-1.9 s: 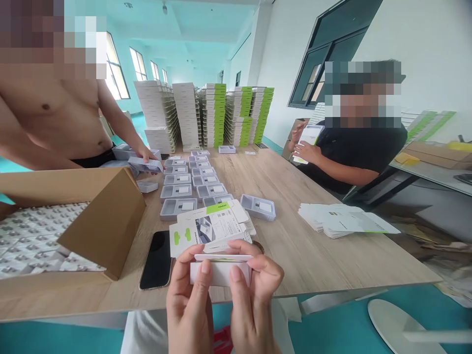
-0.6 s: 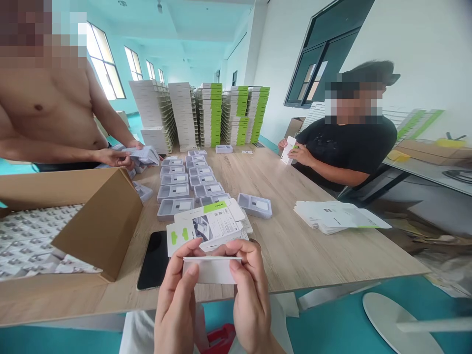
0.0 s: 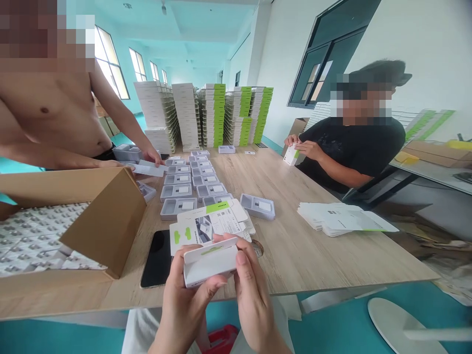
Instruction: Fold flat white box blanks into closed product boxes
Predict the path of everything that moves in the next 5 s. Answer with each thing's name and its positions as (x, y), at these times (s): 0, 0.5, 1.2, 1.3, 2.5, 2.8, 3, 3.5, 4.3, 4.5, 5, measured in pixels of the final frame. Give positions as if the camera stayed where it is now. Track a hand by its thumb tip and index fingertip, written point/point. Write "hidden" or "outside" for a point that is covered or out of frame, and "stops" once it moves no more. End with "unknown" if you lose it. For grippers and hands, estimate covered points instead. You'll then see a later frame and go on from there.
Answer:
left hand: (222, 270)/(205, 253) (235, 309)/(198, 250) (234, 287)/(215, 243) (238, 288)/(222, 244) (237, 328)/(213, 267) (240, 346)/(213, 265) (236, 338)/(213, 261) (233, 329)/(212, 258) (216, 327)/(220, 265) (218, 325)/(222, 263) (225, 307)/(213, 257)
right hand: (241, 251)/(220, 239) (217, 249)/(211, 253) (223, 271)/(217, 281) (226, 271)/(218, 286) (222, 270)/(220, 257) (226, 273)/(234, 276) (226, 271)/(232, 273) (226, 263)/(219, 276) (234, 275)/(254, 274) (234, 271)/(250, 275) (245, 293)/(265, 302)

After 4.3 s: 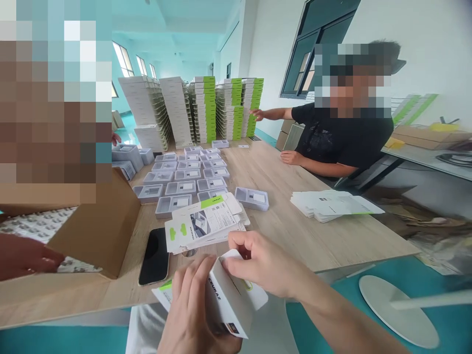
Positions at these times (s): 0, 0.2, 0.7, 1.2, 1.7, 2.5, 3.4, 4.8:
left hand: (214, 315)/(214, 257) (216, 312)/(217, 255) (221, 296)/(207, 250) (229, 279)/(202, 242) (216, 278)/(201, 241) (227, 277)/(206, 245) (218, 276)/(203, 241) (194, 290)/(193, 267)
right hand: (228, 265)/(246, 262) (228, 261)/(243, 263) (239, 280)/(257, 287) (234, 261)/(228, 233) (222, 283)/(219, 271) (227, 286)/(234, 268) (223, 283)/(227, 266) unknown

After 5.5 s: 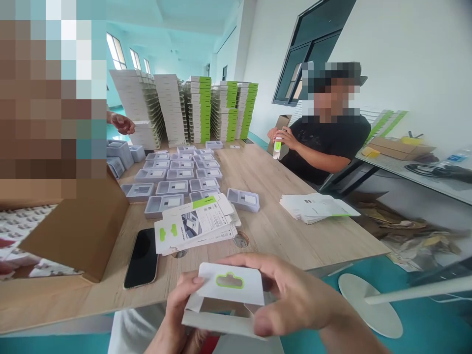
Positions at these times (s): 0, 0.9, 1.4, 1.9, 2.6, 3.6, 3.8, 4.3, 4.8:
left hand: (218, 317)/(195, 272) (212, 316)/(198, 289) (199, 304)/(195, 275) (214, 290)/(208, 284) (210, 279)/(216, 292) (198, 242)/(192, 251) (201, 246)/(204, 222) (204, 247)/(211, 230) (203, 245)/(206, 222)
right hand: (242, 329)/(208, 270) (214, 280)/(235, 286) (235, 289)/(218, 277) (233, 286)/(220, 283) (241, 286)/(241, 278) unknown

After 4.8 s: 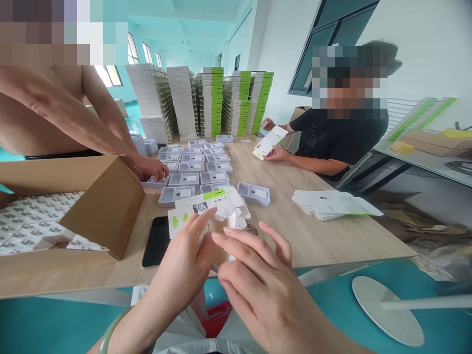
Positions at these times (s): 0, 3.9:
left hand: (214, 232)/(217, 212) (238, 295)/(247, 280)
right hand: (227, 267)/(222, 286) (289, 309)/(286, 327)

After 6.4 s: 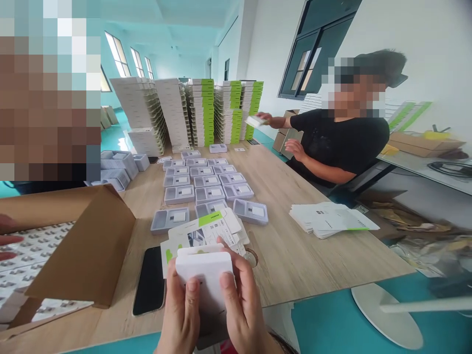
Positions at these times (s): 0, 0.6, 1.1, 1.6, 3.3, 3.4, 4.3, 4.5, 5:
left hand: (186, 273)/(188, 257) (199, 318)/(188, 302) (196, 325)/(202, 295) (192, 323)/(205, 293) unknown
right hand: (223, 277)/(222, 248) (232, 306)/(235, 291) (228, 307)/(230, 295) (246, 272)/(245, 288) (231, 297)/(223, 288) (227, 297)/(224, 289) (222, 288)/(230, 288) (238, 279)/(228, 267) (240, 271)/(240, 287)

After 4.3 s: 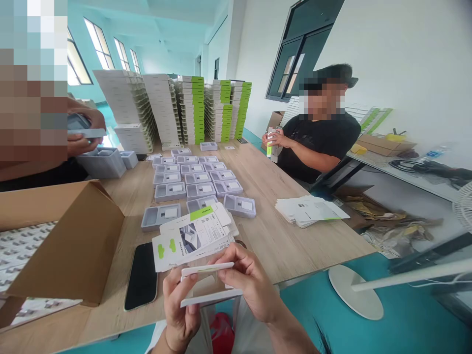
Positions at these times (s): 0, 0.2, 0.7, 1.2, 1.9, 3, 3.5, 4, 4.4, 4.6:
left hand: (188, 298)/(193, 276) (184, 289)/(189, 268) (200, 292)/(199, 268) (189, 286)/(190, 275) (178, 261)/(172, 256) (223, 273)/(216, 254) (229, 277)/(214, 258) (203, 251)/(204, 246) (222, 257)/(217, 249) (218, 257)/(209, 251)
right hand: (214, 272)/(221, 272) (229, 261)/(219, 254) (230, 256)/(231, 271) (224, 257)/(228, 264) (215, 246)/(220, 245) (221, 252)/(229, 231) (225, 247)/(229, 236) (231, 237)/(226, 254) (234, 245)/(220, 234) (223, 258)/(221, 234)

